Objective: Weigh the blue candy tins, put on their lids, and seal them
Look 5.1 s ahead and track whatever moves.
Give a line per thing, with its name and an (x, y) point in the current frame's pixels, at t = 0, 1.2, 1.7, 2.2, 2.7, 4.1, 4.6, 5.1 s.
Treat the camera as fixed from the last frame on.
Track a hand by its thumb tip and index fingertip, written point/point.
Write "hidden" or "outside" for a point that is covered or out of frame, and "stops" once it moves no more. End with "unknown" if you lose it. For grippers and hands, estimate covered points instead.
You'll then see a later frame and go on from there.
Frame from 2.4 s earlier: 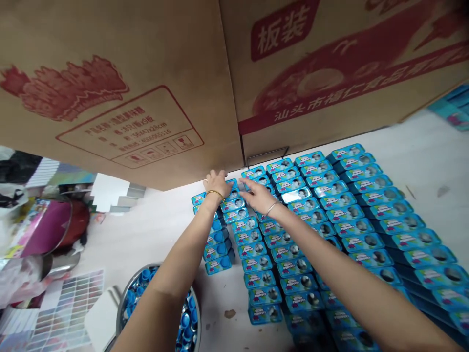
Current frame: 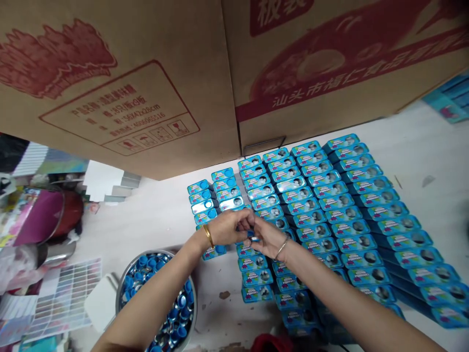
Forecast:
handful of blue round lids: (251, 236) (255, 228) (252, 223) hidden hidden hidden hidden hidden
handful of blue and silver lids: hidden hidden hidden hidden (161, 308) outside outside (319, 350)
left hand: (248, 237)/(254, 229) (236, 193)/(227, 190) (237, 201)/(237, 202) (242, 200)/(230, 197) (111, 346)/(115, 342) outside (273, 341)/(270, 326) (244, 211)/(243, 210)
right hand: (244, 212)/(243, 220) (255, 210)/(250, 213) (257, 207)/(252, 210) (254, 223)/(252, 232) (158, 335)/(151, 299) outside outside (303, 314)/(288, 319)

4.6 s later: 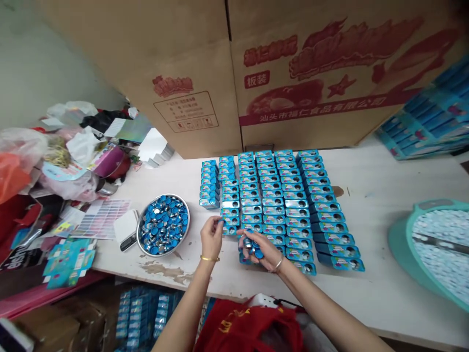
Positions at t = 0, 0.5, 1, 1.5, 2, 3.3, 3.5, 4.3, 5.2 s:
handful of blue and silver lids: (252, 248) (241, 224) (251, 205) (251, 203) (252, 203) (246, 214) (247, 216) (255, 221) (251, 227)
left hand: (222, 222)/(223, 221) (232, 181)/(232, 181) (237, 180)/(233, 179) (234, 188)/(233, 189) (237, 187)/(232, 187) (245, 209)/(245, 209) (236, 204)/(236, 204) (242, 204)/(238, 201) (237, 210)/(230, 213)
right hand: (244, 231)/(239, 234) (238, 208)/(233, 218) (250, 190)/(241, 202) (246, 189)/(244, 199) (253, 186)/(246, 199) (244, 194)/(244, 210) (244, 201)/(242, 209) (252, 206)/(250, 216) (245, 211)/(252, 222)

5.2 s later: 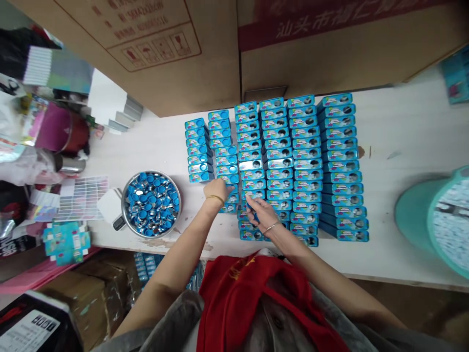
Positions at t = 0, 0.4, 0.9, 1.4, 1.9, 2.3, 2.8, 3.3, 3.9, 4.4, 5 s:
handful of blue and silver lids: (253, 213) (251, 221) (256, 223) (250, 239) (262, 247) (271, 253) (281, 260) (272, 248) hidden hidden hidden
left hand: (232, 187)/(224, 190) (241, 207)/(240, 205) (234, 196)/(227, 197) (231, 214)/(232, 214) (232, 208)/(225, 211) (254, 237)/(252, 236) (261, 234)/(256, 233) (267, 242)/(264, 244) (255, 230)/(250, 230) (200, 259)/(202, 267) (183, 244)/(187, 246)
right hand: (245, 196)/(252, 205) (245, 202)/(246, 211) (249, 209)/(249, 213) (241, 229)/(238, 226) (245, 216)/(249, 229) (261, 234)/(258, 229) (277, 247)/(270, 241) (273, 233)/(264, 227) (251, 223)/(252, 221) (166, 227)/(157, 212) (143, 204)/(148, 204)

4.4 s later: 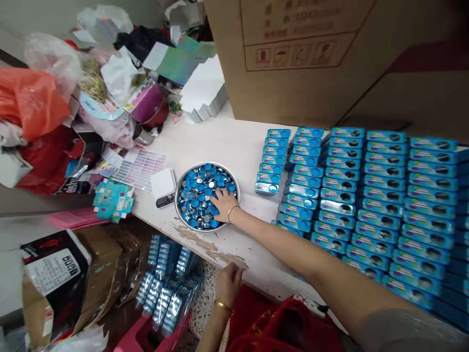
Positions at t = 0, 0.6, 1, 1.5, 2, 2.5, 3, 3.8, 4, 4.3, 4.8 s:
handful of blue and silver lids: hidden (219, 198) (270, 222) (427, 314) (429, 310) (432, 307) (430, 290) (426, 283) (420, 281) (417, 275) (423, 267)
left hand: (240, 268)/(240, 277) (238, 244)/(238, 247) (268, 237)/(265, 231) (328, 247)/(326, 248) (359, 256)/(347, 247) (345, 235)/(338, 236) (388, 262)/(374, 254) (361, 226)/(347, 220) (405, 268)/(403, 257) (399, 265)/(392, 259) (348, 212)/(351, 212)
right hand: (215, 217)/(210, 199) (210, 186)/(212, 187) (268, 207)/(269, 203) (426, 292)/(399, 279) (425, 281)/(394, 279) (413, 285)/(393, 272) (425, 272)/(411, 270) (427, 251)/(400, 257) (410, 248)/(397, 262) (401, 244)/(393, 259) (414, 247)/(390, 238)

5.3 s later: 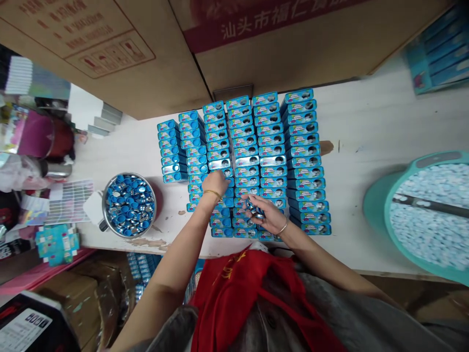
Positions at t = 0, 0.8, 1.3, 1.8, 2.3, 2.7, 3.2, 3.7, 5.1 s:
handful of blue and silver lids: (256, 211) (246, 205) (249, 196) (244, 194) (248, 190) (250, 195) (246, 188) (247, 185) (242, 161)
left hand: (229, 181)/(225, 181) (227, 176)/(226, 176) (229, 173)/(224, 171) (234, 175)/(235, 175) (224, 162)/(217, 164) (232, 167)/(229, 163) (220, 153)/(217, 153) (238, 166)/(235, 161) (218, 134)/(212, 136)
right hand: (249, 196)/(243, 198) (236, 193)/(233, 192) (244, 184)/(242, 187) (237, 182)/(234, 185) (241, 178)/(236, 178) (242, 178)/(236, 187) (237, 172)/(232, 174) (243, 157)/(243, 181) (234, 148)/(238, 155)

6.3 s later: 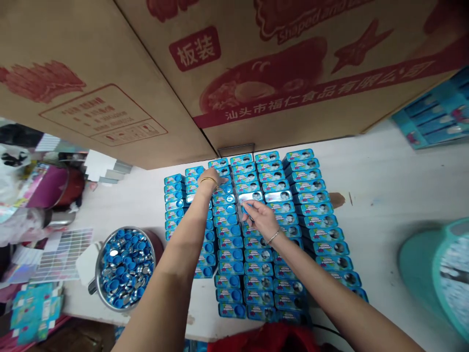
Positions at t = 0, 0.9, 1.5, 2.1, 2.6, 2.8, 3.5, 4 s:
handful of blue and silver lids: hidden hidden hidden hidden hidden hidden (124, 289) (162, 276)
left hand: (226, 180)/(219, 178) (224, 172)/(216, 173) (229, 182)/(229, 185) (225, 166)/(215, 163) (134, 314)/(141, 312) (147, 342)/(156, 343) (131, 323)/(139, 314) (159, 306)/(159, 299)
right hand: (243, 203)/(241, 205) (241, 190)/(237, 193) (230, 178)/(233, 177) (223, 188)/(225, 193) (130, 287)/(128, 263) (128, 286)/(119, 266) (104, 281)/(117, 269) (153, 265)/(164, 252)

